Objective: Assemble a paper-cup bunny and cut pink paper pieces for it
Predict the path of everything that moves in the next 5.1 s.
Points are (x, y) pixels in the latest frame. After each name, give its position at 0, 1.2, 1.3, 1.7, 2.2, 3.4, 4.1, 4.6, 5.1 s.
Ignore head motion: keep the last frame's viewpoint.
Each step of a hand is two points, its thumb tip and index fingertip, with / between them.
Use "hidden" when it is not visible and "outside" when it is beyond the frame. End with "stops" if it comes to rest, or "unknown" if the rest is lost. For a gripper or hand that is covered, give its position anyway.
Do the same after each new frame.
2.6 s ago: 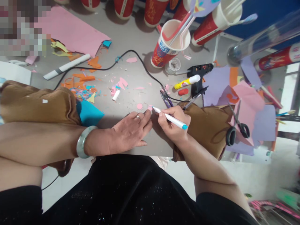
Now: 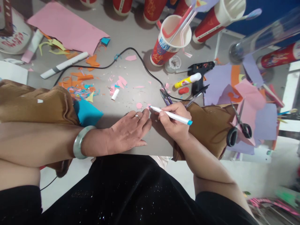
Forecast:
white marker with blue end: (172, 116) (168, 114) (168, 114) (168, 115) (169, 115) (171, 116) (182, 111) (180, 114) (161, 115)
small pink paper circle: (139, 106) (139, 106) (139, 106) (139, 106) (139, 106) (139, 106) (139, 106) (139, 106) (144, 111)
left hand: (144, 139)/(150, 118) (145, 140)/(149, 118) (145, 140)/(149, 118) (145, 140)/(149, 118) (145, 140)/(149, 118) (144, 140)/(149, 118) (146, 139)/(149, 119) (140, 137)/(144, 117) (145, 146)/(151, 119)
right hand: (160, 111)/(162, 111) (157, 111)/(159, 112) (157, 111)/(159, 112) (157, 111)/(159, 112) (157, 111)/(160, 113) (159, 112)/(163, 114) (172, 106)/(174, 108) (168, 108)/(170, 108) (154, 115)/(146, 111)

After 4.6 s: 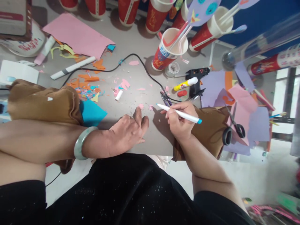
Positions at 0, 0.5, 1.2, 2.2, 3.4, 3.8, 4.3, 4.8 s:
white marker with blue end: (180, 114) (162, 115) (173, 110) (172, 117) (167, 119) stops
small pink paper circle: (150, 108) (151, 107) (157, 97) stops
small pink paper circle: (141, 107) (146, 111) (150, 109) stops
left hand: (141, 137)/(145, 117) (146, 145)/(152, 119) (146, 145)/(154, 121) (147, 145)/(154, 121) (147, 146)/(153, 122) stops
right hand: (169, 109)/(170, 108) (155, 115)/(147, 111) (165, 109)/(160, 103) (161, 113)/(161, 110) (156, 115)/(157, 115) (156, 114)/(157, 115) (158, 114)/(159, 115) (158, 114)/(160, 116)

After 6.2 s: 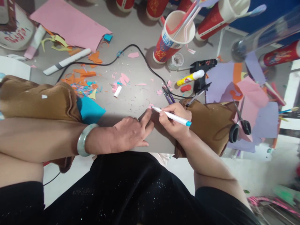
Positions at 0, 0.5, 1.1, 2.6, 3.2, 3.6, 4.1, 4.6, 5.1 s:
right hand: (160, 111)/(161, 112) (161, 110)/(163, 113) (162, 110)/(164, 113) (161, 112)/(162, 115) (159, 113)/(161, 115) (165, 109)/(167, 111) (160, 110)/(163, 111) (159, 110)/(161, 111) (158, 110)/(160, 111)

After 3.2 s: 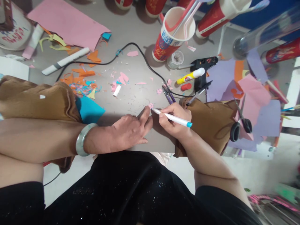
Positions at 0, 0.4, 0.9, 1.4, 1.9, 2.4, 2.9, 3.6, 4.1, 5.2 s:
white marker with blue end: (172, 117) (177, 114) (174, 112) (171, 112) (170, 113) (171, 113) (172, 114) (173, 115) (173, 114) (180, 106)
left hand: (146, 141)/(153, 117) (146, 141)/(151, 117) (145, 141)/(150, 118) (144, 140)/(152, 117) (145, 141)/(152, 118) (145, 141)/(152, 117) (145, 141)/(152, 118) (144, 142)/(151, 118) (145, 141)/(152, 118) (145, 135)/(149, 113)
right hand: (159, 113)/(161, 114) (165, 108)/(167, 110) (160, 109)/(163, 110) (158, 109)/(160, 110) (158, 109)/(160, 110) (158, 110)/(160, 111) (159, 111)/(161, 112) (160, 110)/(163, 113) (161, 111)/(164, 113) (171, 104)/(168, 96)

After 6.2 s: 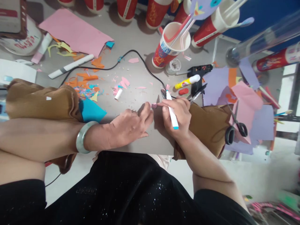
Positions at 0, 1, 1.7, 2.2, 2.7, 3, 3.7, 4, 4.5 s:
white marker with blue end: (172, 109) (164, 109) (172, 110) (175, 115) (173, 114) stops
small pink paper circle: (149, 104) (146, 98) stops
right hand: (164, 107)/(160, 101) (156, 113)/(152, 103) (163, 112)/(160, 97) (164, 111)/(165, 108) (163, 110)/(163, 110) stops

